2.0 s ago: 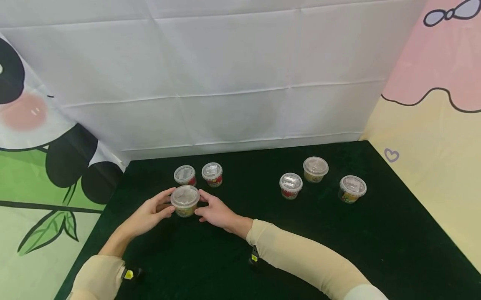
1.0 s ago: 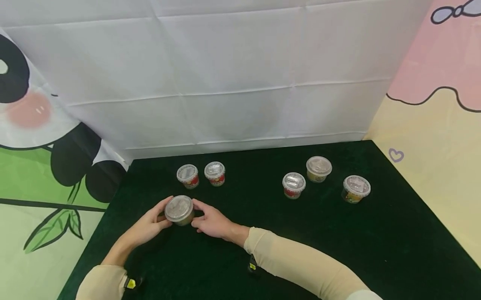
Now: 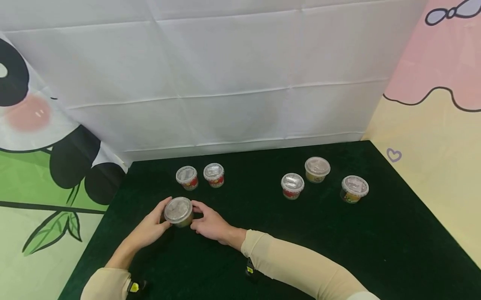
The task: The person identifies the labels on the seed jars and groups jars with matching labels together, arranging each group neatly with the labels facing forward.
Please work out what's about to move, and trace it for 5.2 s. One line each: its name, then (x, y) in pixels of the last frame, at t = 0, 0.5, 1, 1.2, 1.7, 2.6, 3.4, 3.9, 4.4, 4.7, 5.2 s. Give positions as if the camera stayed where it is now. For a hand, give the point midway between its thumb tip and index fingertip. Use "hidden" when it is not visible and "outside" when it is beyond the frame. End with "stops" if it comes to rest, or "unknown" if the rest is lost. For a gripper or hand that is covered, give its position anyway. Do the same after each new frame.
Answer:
left hand: (166, 208) (166, 205) (210, 193) (234, 193) (272, 195) (281, 191) (283, 197) (283, 198) (283, 198) (283, 198) (276, 188)
right hand: (184, 213) (189, 211) (239, 183) (265, 176) (293, 177) (292, 182) stops

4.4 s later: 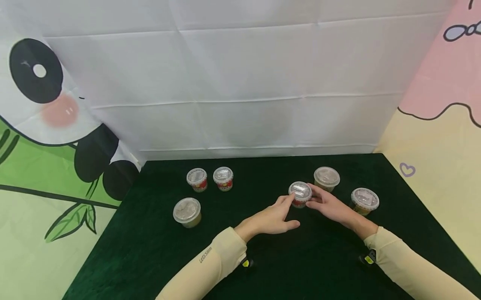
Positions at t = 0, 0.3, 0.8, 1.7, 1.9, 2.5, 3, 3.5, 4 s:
small seed jar with red label: (300, 194) (300, 195) (294, 191) (270, 187) (266, 186) stops
left hand: (290, 206) (290, 206) (284, 195) (256, 182) (252, 181) (249, 180) stops

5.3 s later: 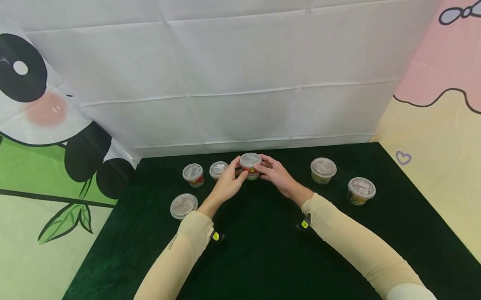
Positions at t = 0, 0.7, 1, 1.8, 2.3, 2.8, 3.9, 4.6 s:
left hand: (238, 163) (237, 167) (235, 168) (235, 172) (235, 172) (235, 173) (305, 178) (313, 177)
right hand: (251, 160) (246, 163) (245, 163) (242, 166) (243, 166) (246, 165) (329, 155) (332, 159)

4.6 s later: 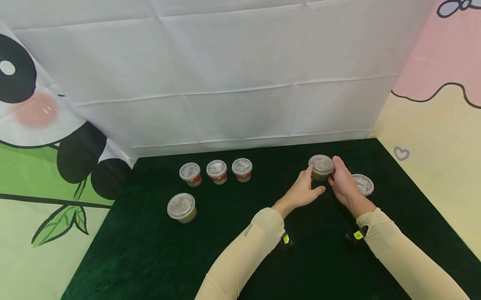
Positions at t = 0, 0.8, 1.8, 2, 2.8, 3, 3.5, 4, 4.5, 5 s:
clear seed jar with yellow label: (321, 167) (318, 167) (274, 155) (266, 159) (258, 174) stops
left hand: (310, 174) (307, 172) (259, 150) (251, 153) (242, 166) stops
right hand: (330, 156) (324, 160) (281, 159) (275, 163) (263, 169) stops

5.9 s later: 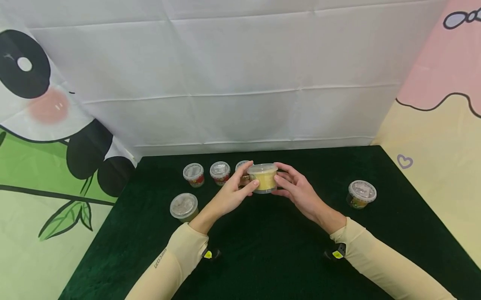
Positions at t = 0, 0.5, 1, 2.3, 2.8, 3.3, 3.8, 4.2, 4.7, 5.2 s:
clear seed jar with yellow label: (263, 178) (262, 179) (262, 178) (261, 178) (262, 178) (260, 173) (248, 178) (231, 191) (219, 206) (214, 208)
left hand: (248, 170) (251, 170) (252, 171) (246, 172) (246, 172) (241, 167) (231, 172) (217, 186) (209, 202) (204, 204)
right hand: (269, 169) (266, 170) (266, 171) (267, 169) (267, 170) (265, 166) (254, 171) (235, 185) (221, 200) (217, 204)

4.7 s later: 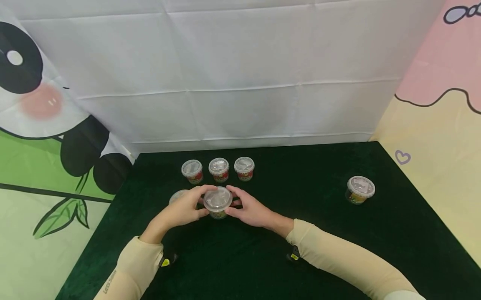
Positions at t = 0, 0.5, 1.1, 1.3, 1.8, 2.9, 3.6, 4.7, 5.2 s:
left hand: (208, 199) (203, 201) (202, 204) (202, 204) (203, 205) (242, 197) (308, 195) (341, 191) (346, 195)
right hand: (220, 196) (216, 200) (214, 203) (214, 203) (215, 202) (258, 184) (338, 175) (363, 183) (361, 186)

